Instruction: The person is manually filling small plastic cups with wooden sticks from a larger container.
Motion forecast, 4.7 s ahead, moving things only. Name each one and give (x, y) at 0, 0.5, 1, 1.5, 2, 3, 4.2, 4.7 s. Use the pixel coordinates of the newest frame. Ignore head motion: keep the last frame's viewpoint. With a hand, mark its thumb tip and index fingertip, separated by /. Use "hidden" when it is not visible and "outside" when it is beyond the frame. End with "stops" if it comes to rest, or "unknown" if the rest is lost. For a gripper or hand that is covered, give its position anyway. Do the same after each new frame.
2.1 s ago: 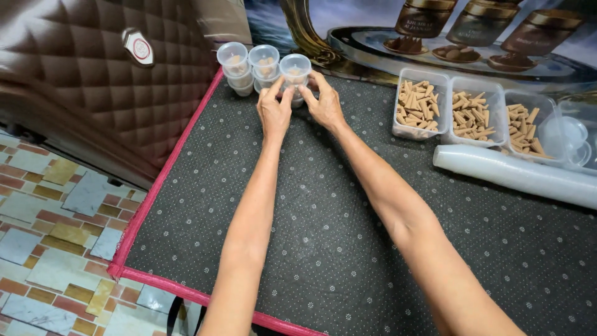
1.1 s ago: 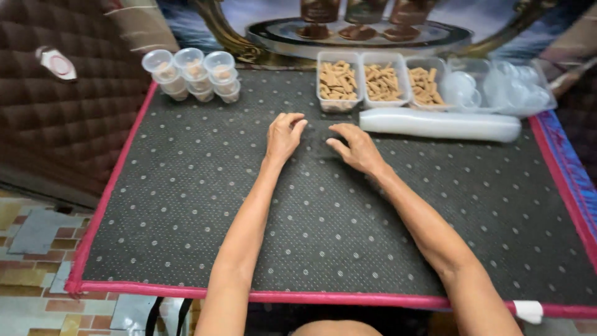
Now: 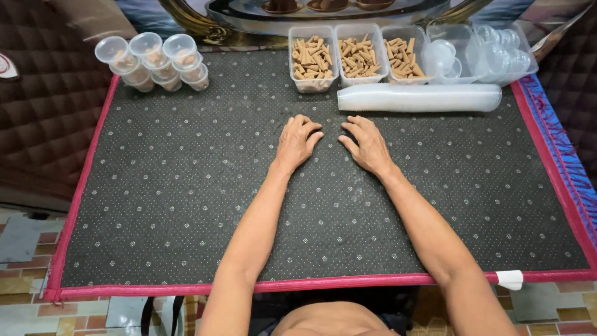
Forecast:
small clear plastic cup: (344, 99) (344, 99) (345, 99) (321, 109) (331, 122) stops
left hand: (321, 135)/(319, 128) (325, 131)/(323, 117) (347, 113)/(343, 88) (326, 120)/(310, 103) (329, 130)/(326, 130) (331, 141)/(319, 109) stops
right hand: (339, 137)/(342, 125) (344, 132)/(351, 108) (347, 127)/(362, 96) (347, 125)/(356, 98) (338, 131)/(337, 121) (334, 134)/(339, 111) (404, 63)/(413, 65) (408, 67)/(406, 71)

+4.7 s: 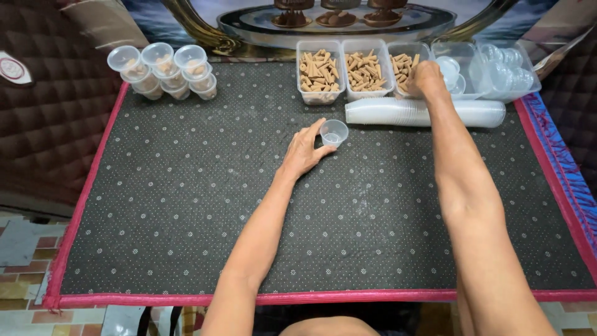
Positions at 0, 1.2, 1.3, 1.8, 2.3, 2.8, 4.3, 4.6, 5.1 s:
right hand: (412, 83)/(411, 87) (346, 133)/(347, 122) (345, 137)/(344, 123) (338, 144)/(341, 126) (339, 143)/(340, 128) (357, 117)/(357, 111) (340, 125)/(341, 118) (347, 127)/(344, 120) (336, 144)/(339, 123)

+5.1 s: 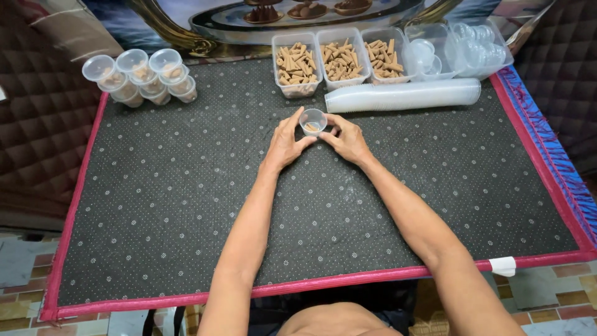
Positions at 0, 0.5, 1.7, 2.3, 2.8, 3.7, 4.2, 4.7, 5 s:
right hand: (319, 135)/(320, 114) (318, 134)/(320, 116) (347, 63)/(346, 56) (339, 66)/(345, 67) (347, 64)/(342, 50) (325, 114)/(323, 107) (317, 134)/(319, 115) stops

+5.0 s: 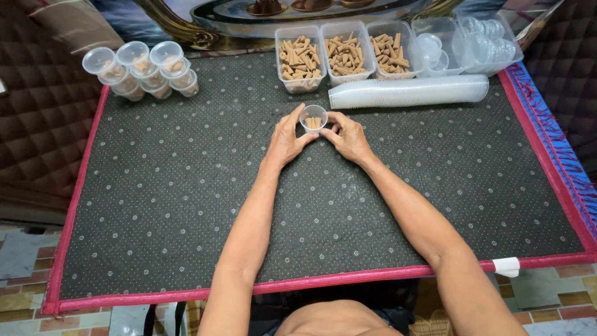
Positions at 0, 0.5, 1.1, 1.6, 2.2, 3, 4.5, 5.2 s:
small clear plastic cup: (313, 119) (306, 115) (289, 107) (290, 106) (292, 108) (314, 117) stops
small brown wooden stick: hidden hidden hidden hidden (308, 53) (316, 117) stops
left hand: (318, 138)/(304, 105) (311, 132)/(295, 101) (298, 123)/(275, 95) (298, 123)/(275, 95) (299, 125)/(280, 97) (315, 134)/(305, 103) stops
right hand: (320, 131)/(321, 114) (324, 125)/(322, 115) (310, 61)/(314, 56) (322, 67)/(317, 59) (317, 59)/(309, 60) (324, 134)/(325, 105) (319, 132)/(326, 112) (320, 128)/(324, 111)

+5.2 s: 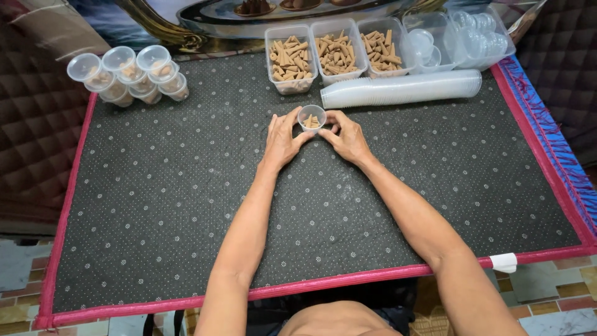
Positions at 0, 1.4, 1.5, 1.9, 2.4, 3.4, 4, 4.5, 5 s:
right hand: (318, 132)/(321, 115) (319, 131)/(320, 116) (333, 119)/(331, 109) (432, 40)/(438, 33) (425, 54)/(433, 35) (419, 50)/(430, 39) (420, 34)/(421, 23) (434, 47)/(430, 25) (433, 38)/(441, 37)

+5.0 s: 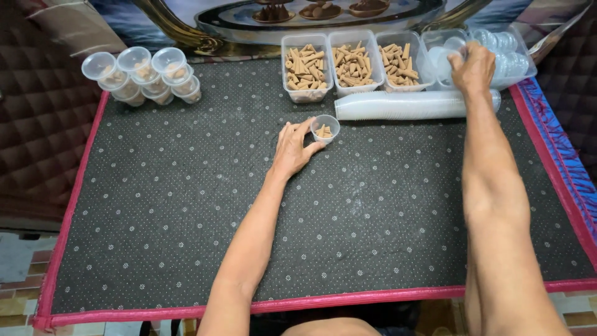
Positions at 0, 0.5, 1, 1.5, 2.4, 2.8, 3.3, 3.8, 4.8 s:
clear round plastic lid: hidden (368, 86) (328, 102) (326, 100) (309, 106) (311, 104) (308, 104) (317, 112) (320, 117)
bunch of clear plastic lids: (447, 62) (356, 104) (324, 118) (321, 118) (326, 116) (327, 114) (350, 96) (457, 46) (438, 64)
left hand: (324, 146)/(315, 118) (319, 125)/(312, 106) (321, 119)/(314, 103) (316, 120)/(310, 110) (301, 117)/(306, 108) (311, 116)/(312, 112) (302, 115)/(299, 102) (310, 120)/(300, 102) (311, 117)/(300, 100)
right hand: (451, 56)/(460, 56) (368, 92)/(369, 93) (339, 107)/(335, 103) (345, 108)/(337, 101) (338, 112)/(333, 105) (341, 107)/(338, 100) (362, 95)/(363, 88) (466, 48)/(474, 34) (327, 104)/(323, 98)

